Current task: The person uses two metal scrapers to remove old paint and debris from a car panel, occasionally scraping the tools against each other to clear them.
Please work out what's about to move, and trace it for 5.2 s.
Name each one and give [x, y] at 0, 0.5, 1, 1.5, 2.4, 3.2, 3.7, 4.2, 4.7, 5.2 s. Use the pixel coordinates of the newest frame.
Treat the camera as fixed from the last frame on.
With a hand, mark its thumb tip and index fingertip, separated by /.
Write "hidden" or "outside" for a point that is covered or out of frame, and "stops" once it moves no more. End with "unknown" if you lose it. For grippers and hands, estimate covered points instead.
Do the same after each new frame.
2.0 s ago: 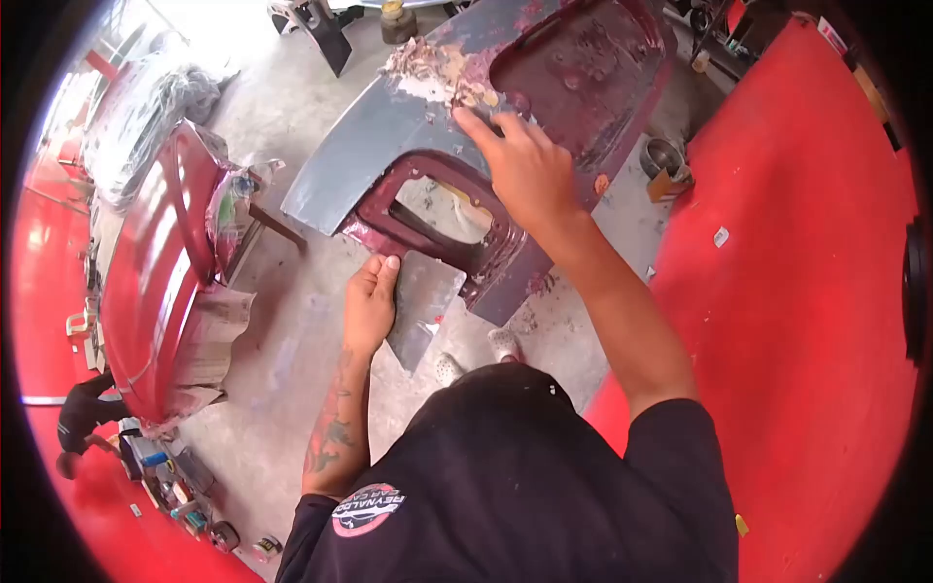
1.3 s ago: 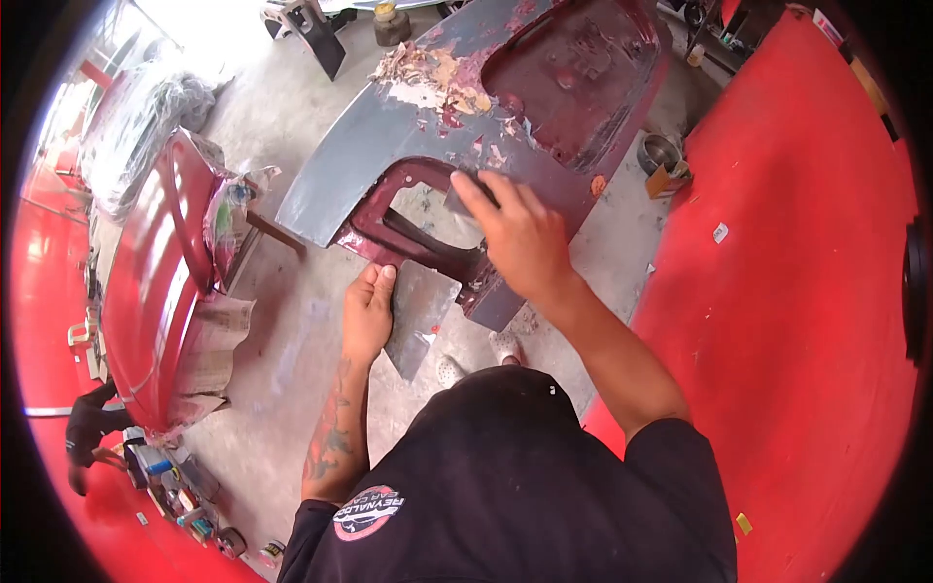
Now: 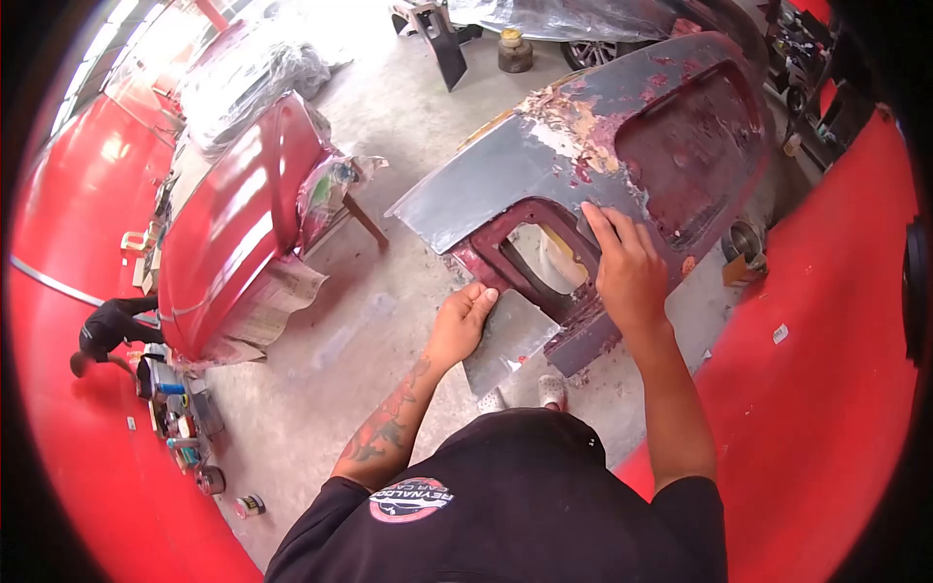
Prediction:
dark metal scraper with rounded corners: [590, 233] [651, 171] [715, 308] [647, 270] [618, 249] [638, 276] [618, 234] [630, 260] [621, 236] [629, 259]
right hand: [610, 242]/[591, 209] [675, 160]/[668, 144] [718, 324]/[717, 309] [659, 263]/[673, 249] [634, 245]/[649, 232] [654, 266]/[672, 253] [634, 232]/[651, 221] [646, 245]/[661, 233] [633, 224]/[649, 209] [634, 247]/[652, 230]

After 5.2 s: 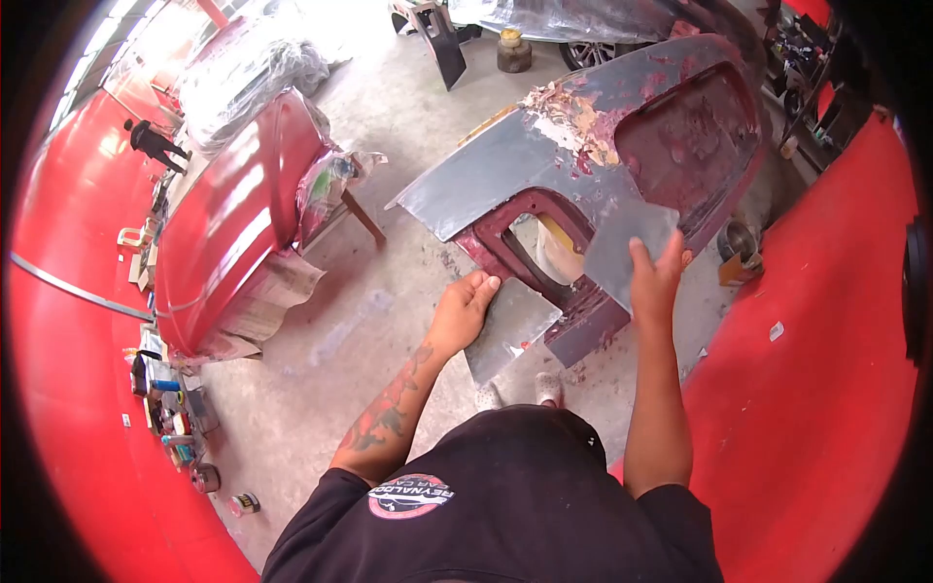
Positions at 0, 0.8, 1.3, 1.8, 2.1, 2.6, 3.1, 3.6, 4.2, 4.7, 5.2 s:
metal scraper with red smear: [507, 326] [509, 327] [507, 327] [506, 326] [506, 326] [507, 325] [504, 328] [498, 335] [522, 385] [550, 394] [555, 401]
dark metal scraper with rounded corners: [628, 251] [630, 247] [675, 261] [652, 241] [642, 239] [664, 212] [606, 207] [654, 297] [620, 374] [606, 410] [661, 372]
left hand: [496, 280]/[492, 301] [495, 279]/[488, 301] [498, 278]/[500, 295] [496, 278]/[496, 295] [496, 278]/[494, 297] [495, 279]/[493, 297] [495, 280]/[494, 298] [486, 283]/[492, 299] [529, 353]/[517, 352] [559, 364]/[548, 361] [547, 351]/[541, 371]
right hand: [633, 238]/[651, 222] [639, 234]/[652, 219] [682, 253]/[696, 233] [660, 236]/[674, 213] [651, 229]/[663, 209] [668, 208]/[675, 184] [616, 202]/[602, 176] [665, 293]/[658, 271] [628, 389]/[633, 370] [614, 437]/[611, 413] [670, 364]/[681, 347]

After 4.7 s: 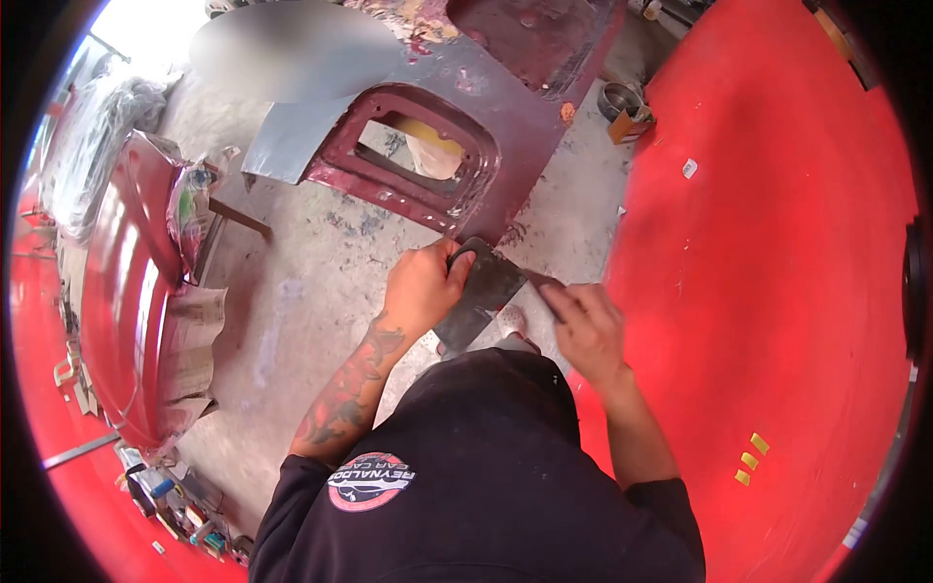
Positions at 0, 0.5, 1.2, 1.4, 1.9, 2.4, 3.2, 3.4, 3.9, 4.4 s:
metal scraper with red smear: [477, 296] [485, 301] [400, 269] [399, 270] [407, 273] [410, 273] stops
dark metal scraper with rounded corners: [544, 287] [587, 231] [558, 198] [537, 232] [580, 176] [527, 188] [507, 218] [537, 193] [578, 163] [543, 176]
left hand: [471, 259]/[459, 262] [452, 251]/[456, 276] [387, 218]/[377, 210] [389, 218]/[377, 210] stops
right hand: [566, 313]/[551, 288] [593, 219]/[598, 199] [553, 204]/[556, 188] [542, 227]/[544, 210] [579, 162]/[584, 146] [536, 169]/[543, 149] [515, 203]/[518, 181] [524, 190]/[530, 168] [579, 150]/[595, 133] [540, 172]/[551, 149]

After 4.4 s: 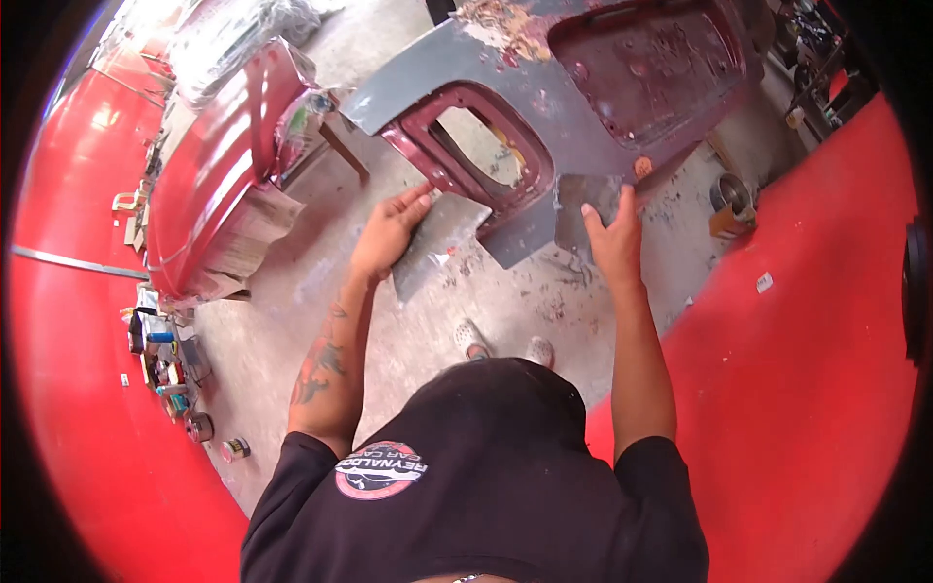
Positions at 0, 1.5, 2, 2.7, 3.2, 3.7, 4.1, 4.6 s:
metal scraper with red smear: [436, 242] [431, 244] [430, 245] [388, 294] stops
dark metal scraper with rounded corners: [588, 214] [512, 282] [610, 211] [574, 185] [562, 206] [521, 222] [540, 212] [525, 208]
left hand: [429, 199]/[434, 190] [426, 197]/[435, 187] [422, 200]/[434, 189] [378, 263]/[389, 253] [385, 267]/[397, 258] [375, 272]/[388, 263] stops
right hand: [586, 209]/[604, 192] [518, 289]/[526, 268] [616, 207]/[632, 187] [569, 180]/[614, 155] [560, 201]/[609, 183] [521, 217]/[563, 198] [523, 209]/[573, 190] [522, 208]/[554, 185]

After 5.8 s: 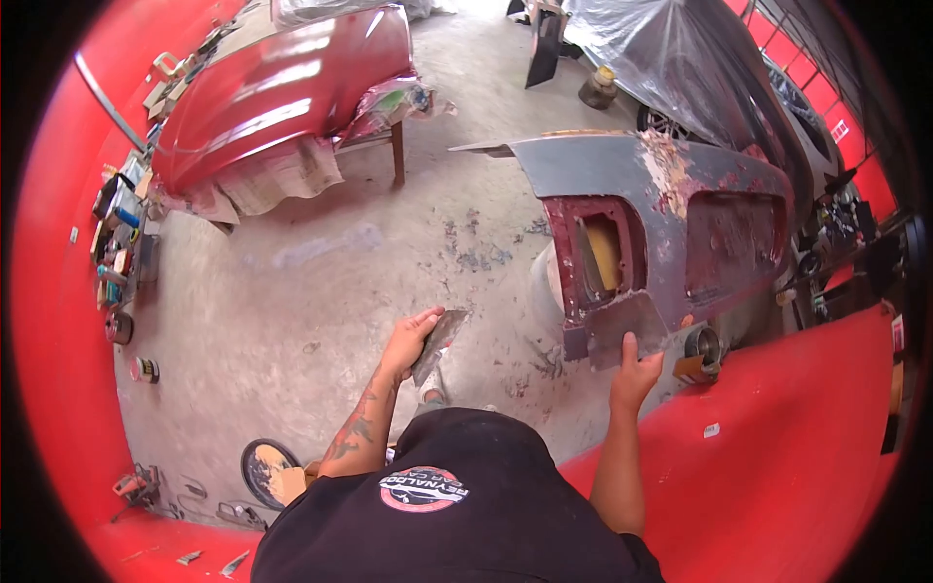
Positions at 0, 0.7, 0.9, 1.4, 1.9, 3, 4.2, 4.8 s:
metal scraper with red smear: [439, 344] [434, 338] [435, 335] [432, 336] [429, 337] [368, 341] [362, 337] [376, 335]
dark metal scraper with rounded corners: [625, 329] [619, 329] [613, 334] [588, 313] [547, 344] [506, 325] [522, 317] [577, 345]
left hand: [436, 318]/[445, 312] [429, 311]/[438, 306] [430, 309]/[441, 305] [426, 310]/[438, 305] [425, 308]/[436, 302] [370, 315]/[383, 311] [372, 314]/[385, 312] [386, 310]/[398, 308]
right hand: [630, 333]/[641, 329] [615, 337]/[625, 331] [612, 342]/[623, 334] [588, 331]/[602, 307] [560, 363]/[547, 340] [513, 346]/[502, 327] [524, 340]/[520, 330] [602, 354]/[595, 343]

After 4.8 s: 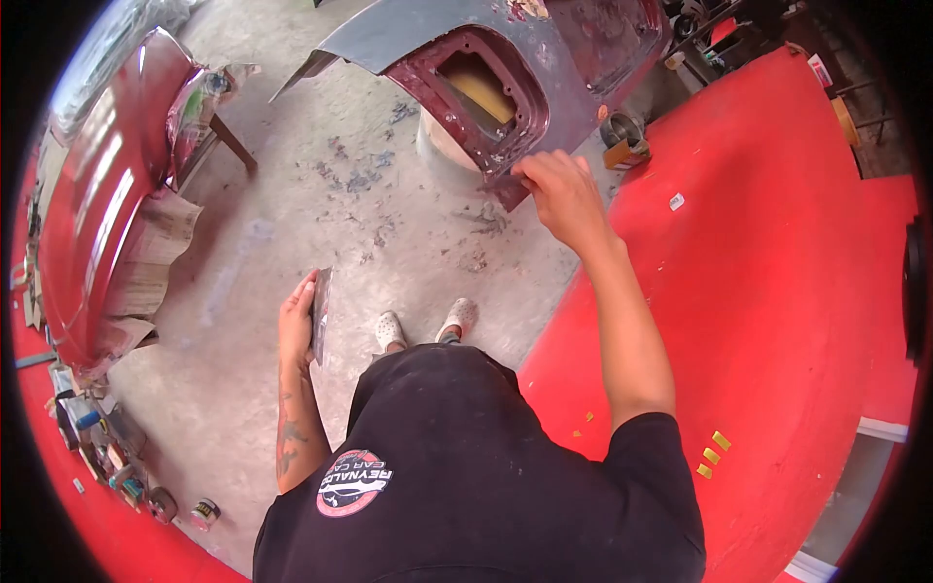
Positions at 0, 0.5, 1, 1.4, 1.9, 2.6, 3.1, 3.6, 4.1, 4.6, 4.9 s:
metal scraper with red smear: [321, 315] [331, 315] [391, 308] [377, 300] [364, 292] [343, 329] [430, 309] [366, 292] [362, 318] [320, 342] [321, 339]
dark metal scraper with rounded corners: [509, 188] [540, 243] [465, 244] [437, 288] [398, 264] [474, 274] [416, 230] [423, 278] [384, 256] [478, 272] [550, 244]
left hand: [311, 285]/[320, 274] [309, 286]/[328, 290] [375, 269]/[373, 288] [360, 259]/[351, 276] [338, 255]/[336, 271] [321, 293]/[333, 312] [423, 271]/[414, 293] [347, 253]/[336, 284] [345, 281]/[341, 286] [303, 310]/[310, 324] [301, 304]/[309, 317]
right hand: [540, 183]/[526, 176] [547, 246]/[547, 230] [476, 254]/[471, 237] [436, 298]/[430, 279] [421, 277]/[400, 273] [476, 261]/[481, 247] [416, 232]/[385, 223] [404, 253]/[399, 238] [413, 261]/[393, 253] [486, 267]/[495, 258] [560, 240]/[565, 230]

